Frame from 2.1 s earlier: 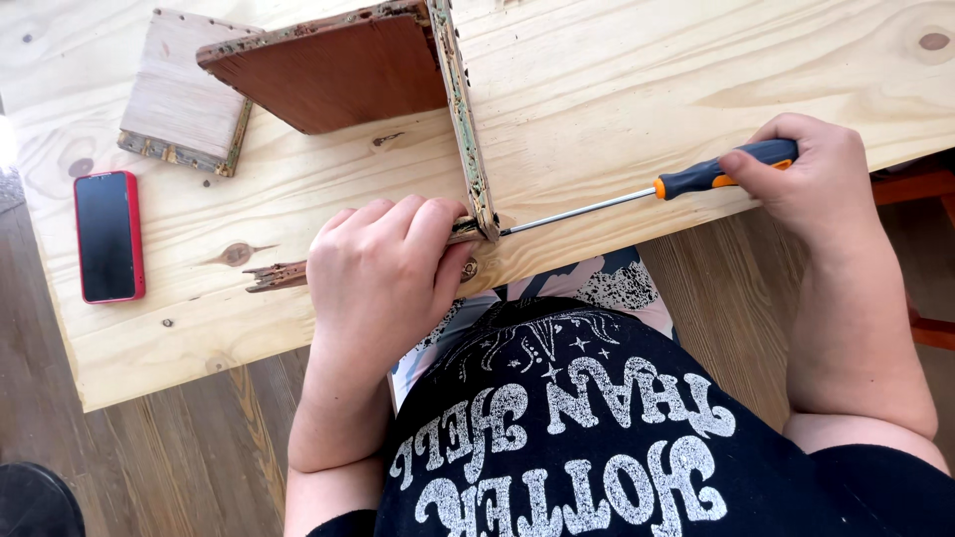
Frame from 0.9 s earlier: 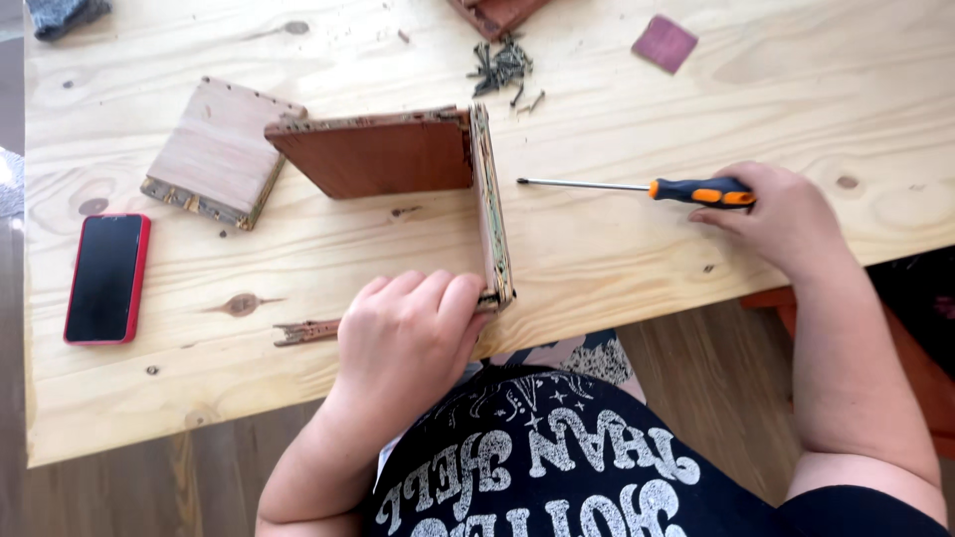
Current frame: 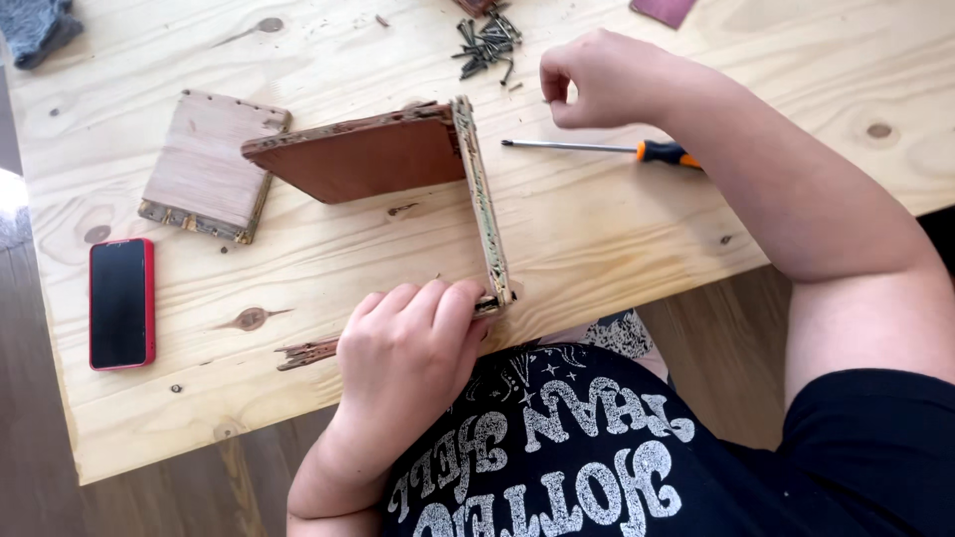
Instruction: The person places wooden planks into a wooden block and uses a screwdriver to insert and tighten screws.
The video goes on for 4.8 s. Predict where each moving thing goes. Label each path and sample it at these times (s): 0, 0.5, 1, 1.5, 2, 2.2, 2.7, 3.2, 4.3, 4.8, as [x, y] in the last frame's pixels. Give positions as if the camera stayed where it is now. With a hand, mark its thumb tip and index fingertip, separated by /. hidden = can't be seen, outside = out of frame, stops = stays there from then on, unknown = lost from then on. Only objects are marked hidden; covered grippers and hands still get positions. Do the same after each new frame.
black and orange screwdriver: [649, 151] [649, 151] [649, 151] [649, 151] [649, 151] [649, 151] [642, 151] [727, 251] [674, 249] [672, 252]
left hand: [490, 306]/[467, 305] [494, 292]/[472, 286] [491, 301]/[465, 291] [494, 298]/[469, 291] [488, 289]/[470, 286] [489, 287]/[472, 284] [484, 292]/[465, 289] [479, 298]/[455, 296] [481, 296]/[459, 289] [480, 295]/[462, 289]
right hand: [564, 113]/[557, 108] [532, 288]/[528, 284] [531, 288]/[526, 282] [522, 294]/[518, 289] [522, 286]/[526, 278] [526, 279]/[521, 277] [693, 171]/[726, 138] [851, 224]/[820, 203] [799, 212]/[754, 198] [776, 225]/[761, 195]

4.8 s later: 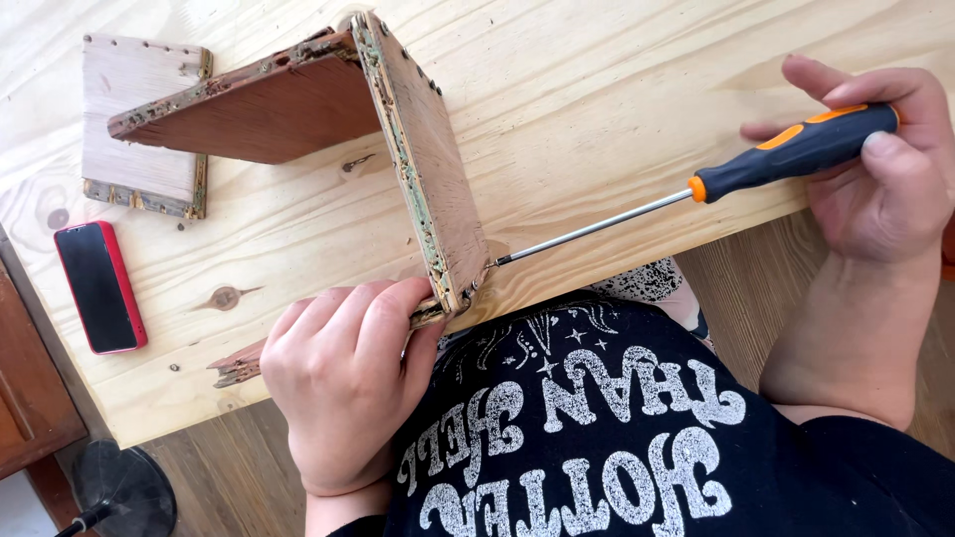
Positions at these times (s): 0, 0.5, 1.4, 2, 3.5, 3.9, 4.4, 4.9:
black and orange screwdriver: [710, 185] [719, 196] [730, 202] [717, 205] [707, 200] [709, 199] [793, 79] outside
three-sided wooden box frame: [418, 164] [419, 166] [416, 170] [413, 166] [415, 166] [417, 166] [420, 184] [417, 191]
left hand: [441, 301]/[422, 288] [438, 300]/[423, 294] [432, 317]/[427, 296] [435, 309]/[423, 297] [436, 308]/[425, 296] [435, 306]/[427, 295] [440, 315]/[416, 314] [451, 322]/[418, 318]
right hand: [868, 143]/[849, 93] [910, 134]/[844, 117] [911, 170]/[880, 119] [904, 168]/[845, 135] [886, 161]/[849, 116] [859, 170]/[829, 130] [952, 82]/[918, 74] [697, 37]/outside

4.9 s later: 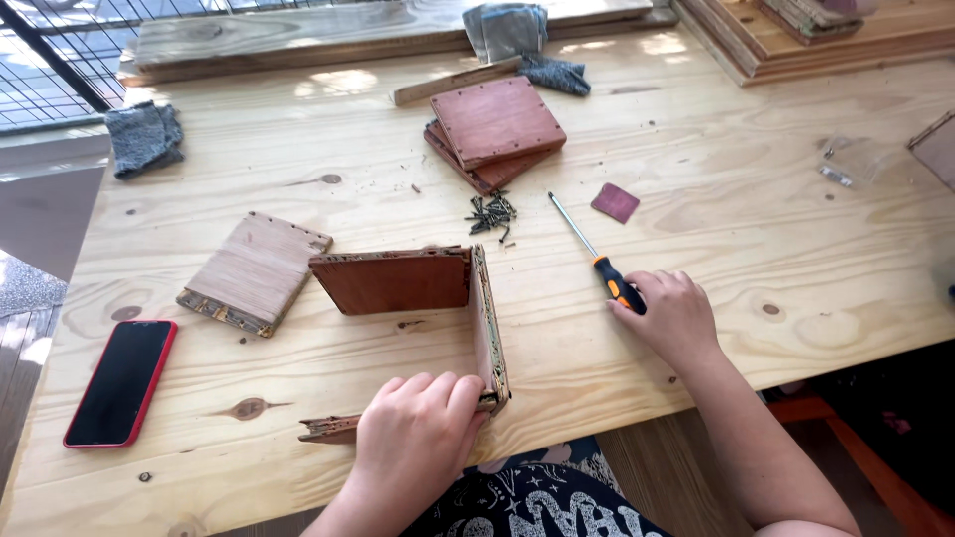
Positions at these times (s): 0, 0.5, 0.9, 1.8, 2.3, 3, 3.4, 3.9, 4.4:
black and orange screwdriver: [603, 267] hidden hidden [615, 262] [615, 262] [615, 262] [615, 262] [615, 262] [685, 326]
three-sided wooden box frame: [486, 325] [481, 325] [480, 326] [487, 316] [497, 308] [498, 308] [494, 306] [491, 315] [490, 314]
small dark screw: hidden hidden hidden [527, 248] [535, 379] [512, 385] [509, 388] stops
left hand: [482, 414]/[466, 402] [478, 415]/[464, 403] [476, 410]/[461, 402] [484, 404]/[468, 397] [490, 397]/[485, 373] [500, 383]/[482, 377] [500, 382]/[482, 377] [484, 401]/[481, 380] [489, 393]/[473, 387]
right hand: [613, 303]/[628, 280] [518, 234]/[507, 240] [513, 225]/[508, 230] [532, 247]/[532, 242] [533, 386]/[534, 369] [514, 390]/[517, 382] [506, 402]/[509, 393] [567, 333]/[602, 293] [758, 334]/[747, 320]

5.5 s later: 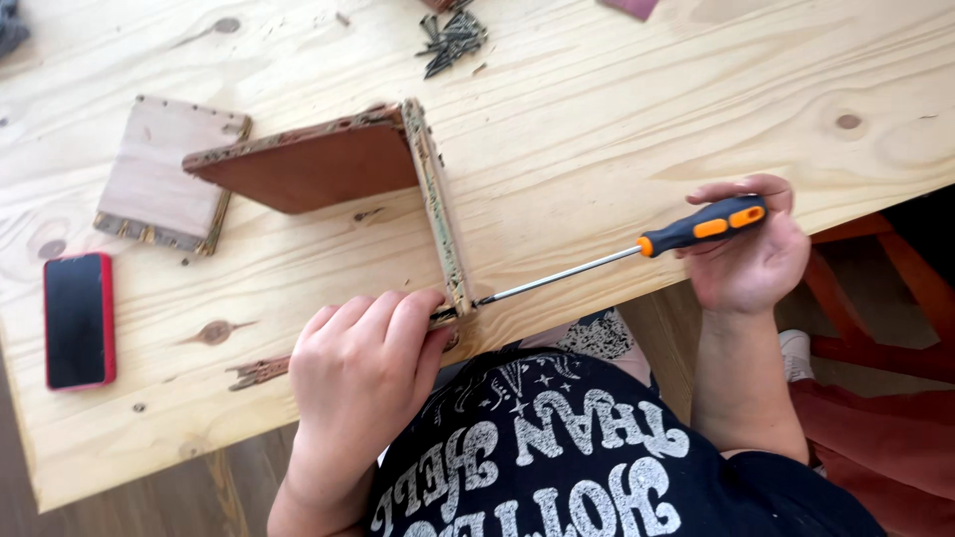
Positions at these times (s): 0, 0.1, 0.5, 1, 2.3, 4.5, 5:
black and orange screwdriver: [654, 243] [651, 240] [658, 250] [657, 251] [663, 255] [623, 128] [623, 128]
three-sided wooden box frame: [437, 207] [435, 207] [440, 212] [441, 212] [444, 211] [198, 304] [198, 304]
pale square wooden plank: [172, 175] [172, 175] [172, 175] [172, 175] [172, 175] [172, 175] [168, 154]
left hand: [447, 314]/[431, 306] [446, 314]/[430, 307] [447, 320]/[430, 317] [445, 322]/[427, 321] [445, 325]/[430, 319] [80, 173]/[76, 126] [187, 183]/[55, 98]
right hand: [769, 210]/[749, 191] [746, 217]/[745, 184] [772, 216]/[740, 196] [770, 218]/[743, 200] [780, 211]/[738, 212] unknown

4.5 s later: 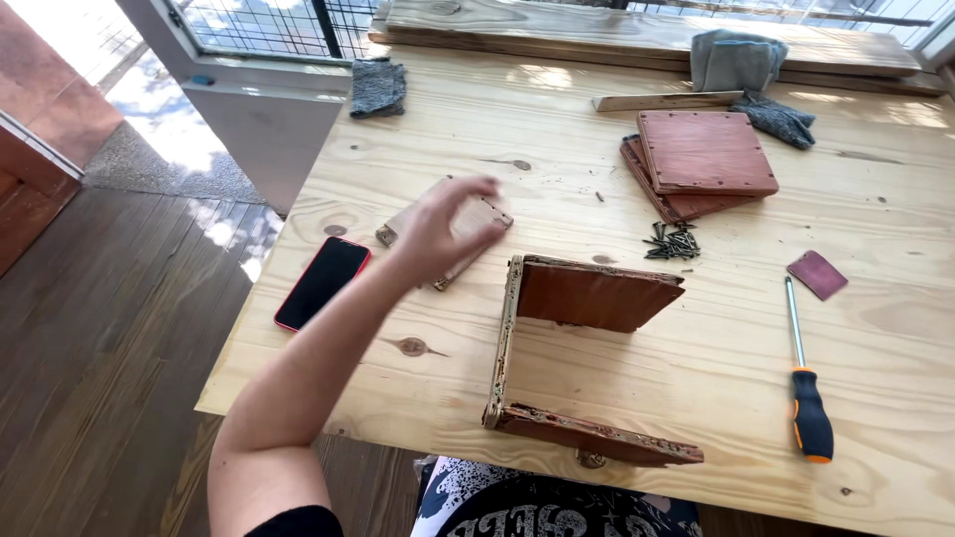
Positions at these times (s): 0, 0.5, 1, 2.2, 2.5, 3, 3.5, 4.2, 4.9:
three-sided wooden box frame: [507, 342] [507, 342] [507, 342] [482, 355] [488, 349] [484, 351] [483, 349] [494, 348] [512, 342]
pale square wooden plank: [448, 231] [453, 226] [512, 116] [669, 361] [665, 348] [663, 348] [660, 348] [655, 352] [662, 343]
left hand: [500, 236]/[491, 208] [464, 251]/[424, 171] [503, 127]/[497, 121] [629, 292]/[640, 270] [628, 282]/[637, 263] [627, 289]/[640, 269] [664, 300]/[680, 268] [708, 304]/[662, 282] [702, 297]/[663, 278]

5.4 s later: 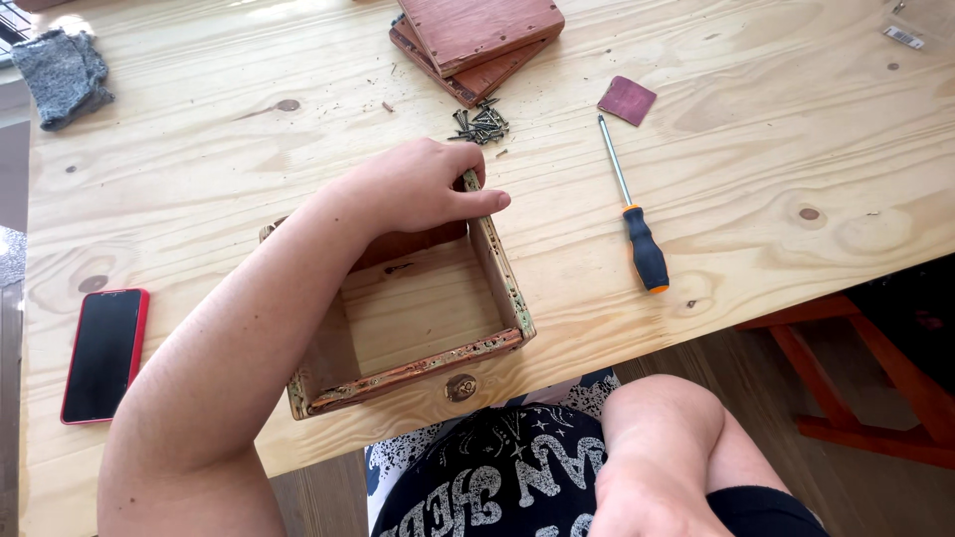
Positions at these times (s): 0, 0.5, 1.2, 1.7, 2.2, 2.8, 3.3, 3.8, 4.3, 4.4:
three-sided wooden box frame: [322, 346] [318, 356] [344, 367] [328, 355] [306, 355] [306, 353] [307, 343] [308, 335] [335, 299] [339, 300]
left hand: [506, 200]/[475, 188] [503, 205]/[469, 194] [516, 215]/[477, 178] [495, 224]/[456, 179] [492, 221]/[444, 213] [492, 211]/[448, 198] [500, 215]/[455, 206] [494, 221]/[469, 206] [498, 214]/[470, 197] [498, 212]/[469, 198]

